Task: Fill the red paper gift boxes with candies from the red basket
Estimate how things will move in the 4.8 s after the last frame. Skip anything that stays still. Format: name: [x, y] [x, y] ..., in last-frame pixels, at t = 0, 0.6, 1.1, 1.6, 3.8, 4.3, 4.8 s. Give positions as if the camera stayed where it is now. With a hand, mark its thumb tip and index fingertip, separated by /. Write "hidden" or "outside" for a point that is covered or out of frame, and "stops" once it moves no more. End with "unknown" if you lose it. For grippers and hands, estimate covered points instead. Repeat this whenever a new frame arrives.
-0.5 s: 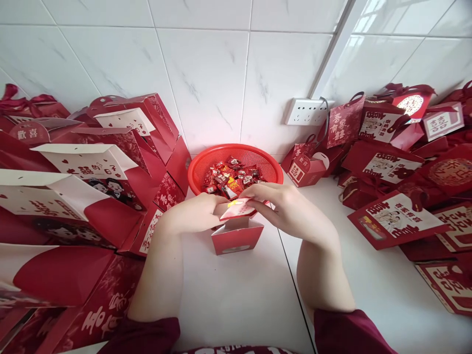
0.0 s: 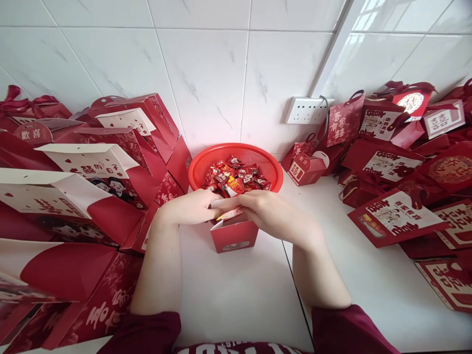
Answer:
red gift box with window: [235, 233] [233, 231] [230, 229] [231, 228] [228, 231] [226, 231] [225, 224]
flat pale pink and red packet: [235, 203] [234, 198] [223, 214] [229, 204] hidden hidden hidden
left hand: [228, 212]/[214, 221] [222, 212]/[215, 217] [221, 212]/[213, 217] [226, 213]/[216, 217] [220, 212]/[212, 220] [221, 219]/[204, 230] [217, 206]/[210, 222]

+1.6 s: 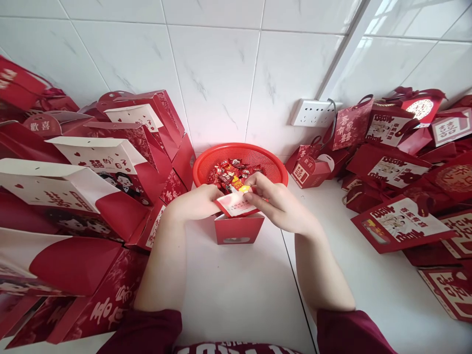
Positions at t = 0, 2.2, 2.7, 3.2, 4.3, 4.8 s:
left hand: [233, 212]/[222, 216] [226, 211]/[218, 218] [228, 217]/[211, 228] [224, 205]/[216, 220] [236, 175]/[236, 179] [237, 175]/[237, 179]
right hand: [249, 196]/[249, 197] [239, 227]/[232, 229] [259, 180]/[253, 182] unknown

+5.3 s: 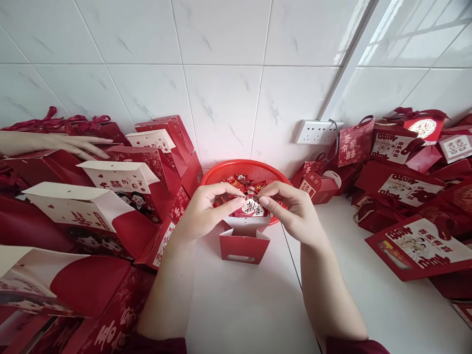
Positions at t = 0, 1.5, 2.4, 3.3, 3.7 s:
red gift box with window: [244, 243] [252, 250] [246, 246] [247, 261] [263, 303]
right hand: [261, 199]/[261, 204] [267, 231]/[266, 233] [263, 227]/[261, 238] [257, 237]/[254, 245] [286, 268]/[283, 273]

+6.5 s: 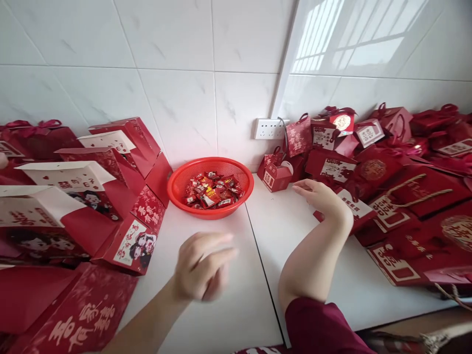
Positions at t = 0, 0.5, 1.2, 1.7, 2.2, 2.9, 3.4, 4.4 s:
small red gift box with rounded flaps: [277, 175] [277, 175] [271, 174] [216, 176] [202, 204] [216, 229] [203, 220] [215, 233]
left hand: [218, 260]/[232, 255] [245, 234]/[251, 236] [244, 237]/[251, 240] [205, 188]/[195, 160] [176, 214]/[184, 192] [195, 218]/[207, 209] [186, 203]/[193, 197] [209, 214]/[203, 227]
right hand: [295, 188]/[293, 188] [347, 175]/[351, 168] [269, 172]/[270, 172] [257, 183]/[251, 189] [239, 203]/[232, 208] [232, 201]/[235, 213] [216, 211]/[227, 206] [229, 218]/[246, 223]

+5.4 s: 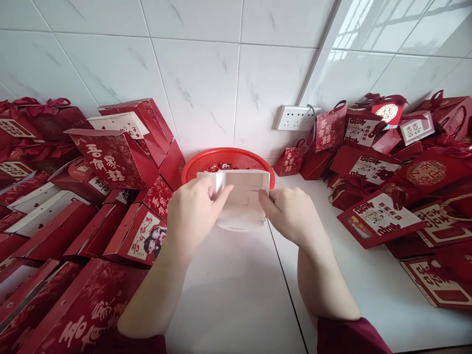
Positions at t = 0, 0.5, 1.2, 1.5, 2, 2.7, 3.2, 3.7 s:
small red gift box with rounded flaps: [240, 200] [233, 226] [222, 248] [220, 237] stops
red packet with gold print and cartoon couple: hidden [228, 188] [228, 188] [228, 188] [226, 188] [222, 181] [226, 188] [230, 185]
left hand: [232, 189]/[208, 202] [219, 204]/[203, 216] [224, 225]/[226, 223] [217, 217]/[210, 224] [221, 190]/[218, 203] [224, 182]/[220, 188] [229, 195]/[210, 203] [221, 185]/[216, 199]
right hand: [263, 192]/[282, 214] [260, 207]/[285, 232] [243, 206]/[244, 212] [237, 191]/[240, 197] [234, 184]/[231, 190] [234, 189]/[236, 193] [231, 191]/[234, 195] [235, 183]/[236, 188]

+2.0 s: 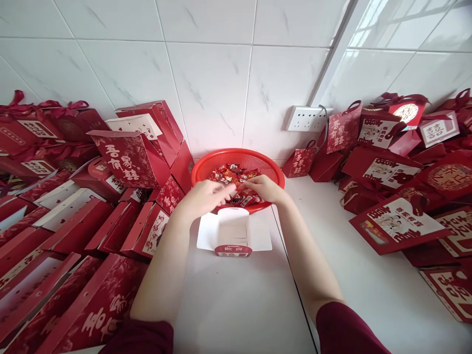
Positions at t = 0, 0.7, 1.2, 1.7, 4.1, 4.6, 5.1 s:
red packet with gold print and cartoon couple: [236, 188] [234, 181] [238, 189] [241, 185] [236, 235] stops
left hand: [233, 190]/[228, 203] [236, 182]/[231, 188] [241, 196]/[222, 203] [234, 185]/[227, 198] unknown
right hand: [244, 184]/[240, 190] [246, 189]/[248, 193] [244, 191]/[245, 195] [248, 184]/[248, 189] [264, 193]/[268, 198] [258, 189]/[261, 197] [245, 198]/[236, 200]

